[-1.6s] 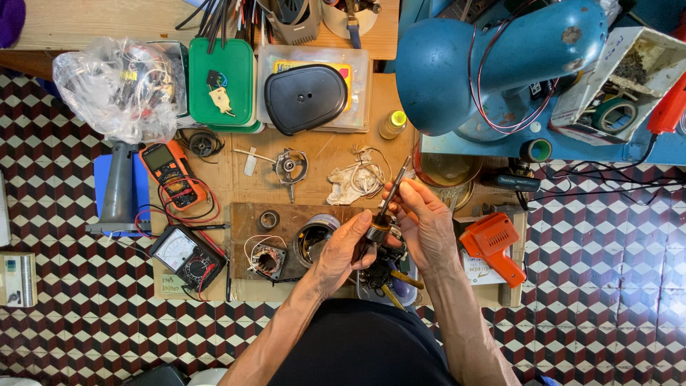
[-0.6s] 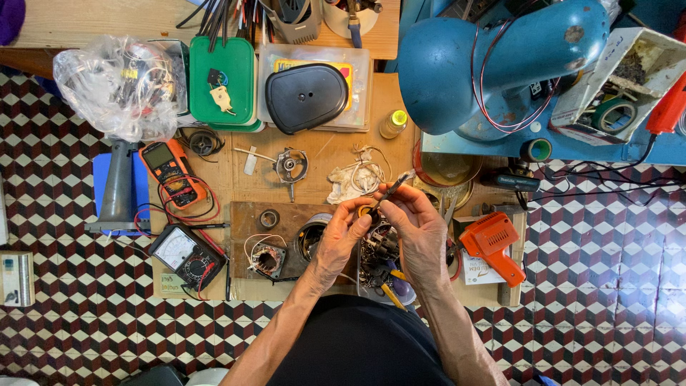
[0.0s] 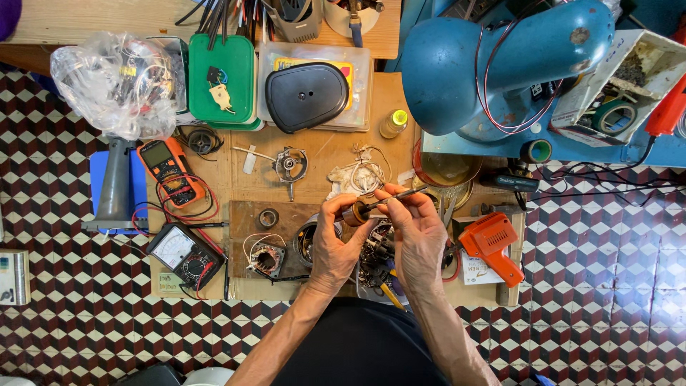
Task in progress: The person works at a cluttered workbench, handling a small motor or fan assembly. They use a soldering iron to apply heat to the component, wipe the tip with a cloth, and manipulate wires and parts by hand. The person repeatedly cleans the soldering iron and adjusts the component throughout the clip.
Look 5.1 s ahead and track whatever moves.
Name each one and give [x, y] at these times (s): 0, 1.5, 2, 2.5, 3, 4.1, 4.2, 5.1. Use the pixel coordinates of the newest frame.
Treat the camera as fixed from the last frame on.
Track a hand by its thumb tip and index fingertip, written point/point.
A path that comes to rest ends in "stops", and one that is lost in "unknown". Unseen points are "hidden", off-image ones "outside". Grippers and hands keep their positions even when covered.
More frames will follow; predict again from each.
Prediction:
metal motor rotor with shaft: [367, 208] [366, 228] [366, 228] [367, 228] [372, 231] [364, 233] [363, 235] [359, 264]
left hand: [374, 224]/[350, 200] [355, 215]/[365, 239] [347, 210]/[372, 230] [348, 211]/[376, 229] [354, 217]/[387, 232] [369, 247]/[358, 227] [361, 239]/[367, 235] [347, 248]/[373, 279]
right hand: [394, 205]/[395, 189] [411, 195]/[403, 195] [415, 192]/[399, 182] [409, 191]/[394, 188] [408, 186]/[391, 190] [401, 208]/[392, 210] [403, 209]/[394, 211] [402, 233]/[393, 232]

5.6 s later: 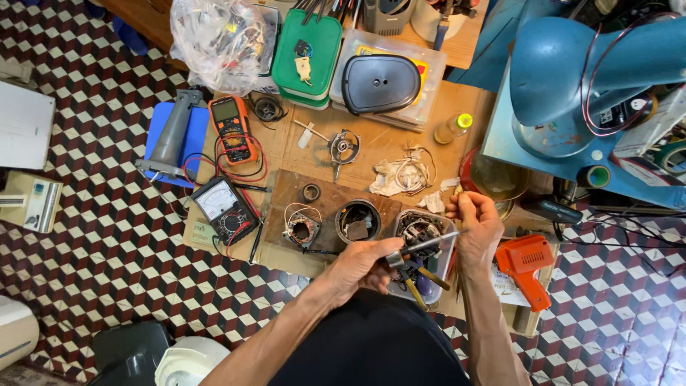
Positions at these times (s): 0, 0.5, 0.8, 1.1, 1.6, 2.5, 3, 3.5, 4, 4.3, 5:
metal motor rotor with shaft: [399, 255] [325, 222] [283, 215] [268, 192] [303, 192] [298, 194] stops
stained white cloth: [392, 178] [392, 178] [392, 178] [392, 178] [392, 178] [392, 178] [395, 178] [415, 175] [416, 180] [415, 185] [436, 185]
coil of cream wire: [414, 173] [414, 173] [414, 173] [414, 173] [414, 173] [414, 173] [414, 173] [424, 171] [422, 180] [419, 184] [443, 183]
left hand: [388, 238]/[397, 258] [311, 217]/[320, 223] [282, 214]/[280, 207] [278, 196]/[263, 187] [312, 195]/[296, 185] [294, 178]/[279, 157] [316, 192]/[305, 170] [368, 198]/[362, 182] [397, 214]/[390, 202] [390, 190]/[381, 196] [442, 223]/[451, 210]
right hand: [462, 192]/[457, 190] [456, 189]/[453, 180] [439, 203]/[448, 187] [429, 222]/[443, 205] [419, 227]/[439, 210] [422, 203]/[426, 199] [385, 199]/[387, 186] [417, 204]/[420, 198] [422, 207]/[425, 210] [415, 206]/[419, 208] [448, 196]/[450, 198]

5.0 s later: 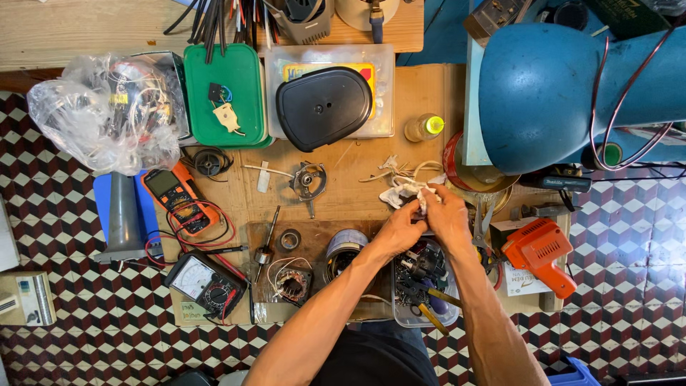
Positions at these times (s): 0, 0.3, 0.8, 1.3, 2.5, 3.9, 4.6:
stained white cloth: [405, 194] [414, 198] [403, 222] [424, 227] [390, 220] [376, 208] [364, 176]
coil of cream wire: [415, 180] [417, 180] [396, 192] stops
left hand: [426, 221]/[433, 201] [373, 207]/[375, 197] [375, 192]/[376, 179] [374, 191]/[369, 182] [379, 201]/[383, 196] [373, 212]/[377, 207] [363, 203]/[356, 181]
right hand: [425, 189]/[429, 186] [433, 195]/[436, 187] [411, 236]/[408, 227] [434, 248]/[429, 239] [408, 236]/[404, 227] [386, 214]/[385, 210] [394, 209]/[389, 211]

